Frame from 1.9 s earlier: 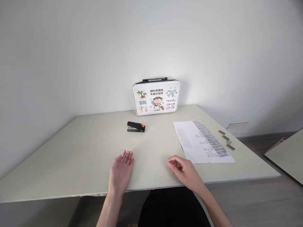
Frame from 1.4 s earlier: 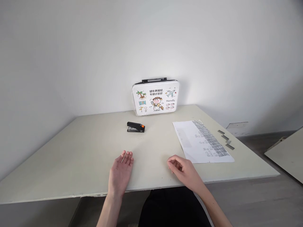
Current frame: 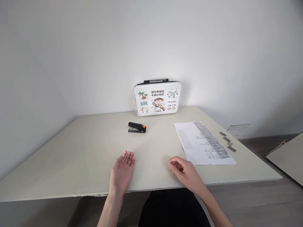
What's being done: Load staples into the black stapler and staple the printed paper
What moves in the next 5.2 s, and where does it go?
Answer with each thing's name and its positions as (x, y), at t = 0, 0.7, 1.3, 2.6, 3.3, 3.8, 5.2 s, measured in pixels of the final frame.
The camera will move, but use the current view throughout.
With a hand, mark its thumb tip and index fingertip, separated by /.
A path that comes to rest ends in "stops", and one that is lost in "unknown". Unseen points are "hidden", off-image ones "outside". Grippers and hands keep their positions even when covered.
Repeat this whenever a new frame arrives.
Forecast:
black stapler: (137, 127) (137, 127) (137, 127) (137, 127) (137, 127) (138, 127) (183, 154)
printed paper: (203, 143) (202, 143) (151, 173) (128, 165) stops
left hand: (124, 157)/(125, 152) (125, 157)/(126, 153) (149, 162)/(146, 154) (119, 151)/(118, 144) (119, 150)/(119, 144) (135, 127)/(136, 122) (181, 160)/(178, 151)
right hand: (170, 163)/(170, 170) (200, 155)/(199, 147) (171, 188)/(165, 168) (193, 153)/(190, 156) (193, 153)/(190, 157) (193, 153)/(190, 157) (196, 149)/(190, 151)

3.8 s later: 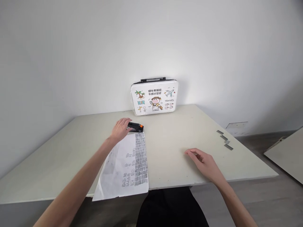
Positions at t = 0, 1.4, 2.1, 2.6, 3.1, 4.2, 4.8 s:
black stapler: (135, 127) (179, 154) stops
left hand: (132, 127)/(133, 122) (178, 159)/(174, 151) (170, 159)/(166, 157) (156, 160)/(155, 156) (127, 165)/(127, 151) stops
right hand: (189, 152)/(187, 156) (192, 148)/(187, 150) (186, 154)/(184, 150) (185, 156)/(184, 150) (184, 156)/(185, 151) (184, 159)/(186, 153) (185, 159)/(186, 153)

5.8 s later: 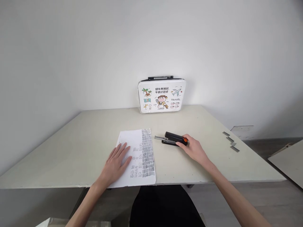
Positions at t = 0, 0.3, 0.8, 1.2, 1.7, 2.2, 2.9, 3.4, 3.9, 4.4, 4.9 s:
black stapler: (176, 139) (162, 129) (142, 125) (138, 124) (124, 125) stops
bunch of staple strips: (231, 141) (231, 141) (231, 141) (231, 141) (231, 141) (187, 131) (148, 122) (136, 125) (139, 126) stops
left hand: (130, 158)/(130, 147) (130, 159)/(130, 147) (128, 150)/(125, 140) (133, 135)/(127, 123) (122, 141)/(121, 134) (122, 141)/(121, 135) (122, 143)/(121, 136) (121, 143)/(121, 137) (121, 142)/(121, 136) (118, 140)/(118, 134) (119, 138)/(120, 134)
right hand: (177, 142)/(181, 142) (164, 131)/(167, 131) (145, 127)/(146, 125) (140, 126)/(142, 124) (166, 130)/(165, 123) (212, 135)/(220, 129) (145, 123)/(146, 120) (133, 125)/(133, 122) (137, 122)/(136, 121) (178, 137)/(174, 137) (189, 156)/(183, 154)

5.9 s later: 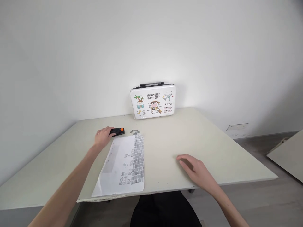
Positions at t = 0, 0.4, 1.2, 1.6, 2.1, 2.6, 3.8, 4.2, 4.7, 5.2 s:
black stapler: (116, 132) (141, 141) (177, 161) stops
single staple strip: hidden hidden hidden hidden hidden hidden (138, 129) (152, 156) (152, 160) (155, 165)
left hand: (115, 131)/(115, 130) (140, 143)/(139, 138) (168, 166)/(164, 166) (158, 167)/(156, 167) (134, 133)/(134, 132) (137, 132)/(136, 131) (138, 129)/(137, 132) (152, 157)/(150, 161) (152, 162)/(151, 162) (155, 164)/(151, 168)
right hand: (182, 162)/(177, 160) (185, 158)/(181, 156) (189, 154)/(183, 153) (180, 165)/(179, 156) stops

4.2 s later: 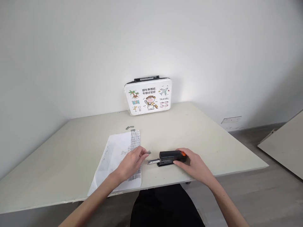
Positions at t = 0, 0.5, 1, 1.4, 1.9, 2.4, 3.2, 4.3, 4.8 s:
printed paper: (118, 161) (118, 161) (118, 161) (118, 161) (118, 161) (118, 161) (121, 162) (137, 161) (146, 157)
single staple strip: (148, 153) (148, 157) (151, 161) (152, 161) hidden hidden hidden hidden hidden
left hand: (148, 154)/(145, 158) (148, 158)/(147, 159) (151, 161)/(147, 165) (152, 161)/(146, 167) (149, 165)/(146, 163) (164, 165)/(158, 158) (128, 199)/(133, 165) (154, 179)/(155, 157) (168, 172)/(166, 152)
right hand: (176, 160)/(175, 152) (176, 160)/(175, 152) (176, 160)/(175, 153) (176, 160)/(175, 152) (177, 159)/(176, 152) (178, 157)/(177, 153) (178, 159)/(178, 156) (177, 148)/(174, 147) (158, 144)/(160, 149)

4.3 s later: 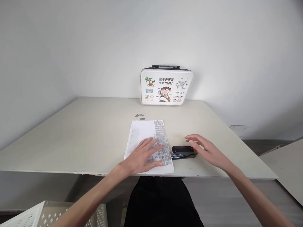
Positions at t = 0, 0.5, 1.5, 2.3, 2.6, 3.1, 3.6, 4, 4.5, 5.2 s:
black stapler: (184, 152) (182, 151) (180, 152) (180, 152) (180, 152) (180, 153) (182, 152) (192, 152) (216, 143) (224, 143)
printed paper: (149, 146) (157, 145) (159, 145) (159, 145) (159, 145) (159, 145) (159, 145) (157, 146) (170, 148) (212, 135)
left hand: (163, 167)/(165, 147) (177, 163)/(175, 144) (180, 163)/(177, 144) (181, 162)/(178, 144) (180, 163)/(178, 144) (181, 163)/(175, 139) (179, 162)/(173, 138) (159, 158)/(158, 137) (152, 161)/(154, 143) (209, 142)/(200, 131)
right hand: (191, 142)/(186, 140) (172, 134)/(171, 140) (169, 137)/(166, 143) (169, 138)/(168, 146) (169, 139)/(167, 145) (170, 142)/(166, 139) (175, 136)/(168, 139) (190, 154)/(190, 148) (216, 144)/(217, 141) (224, 142)/(229, 141)

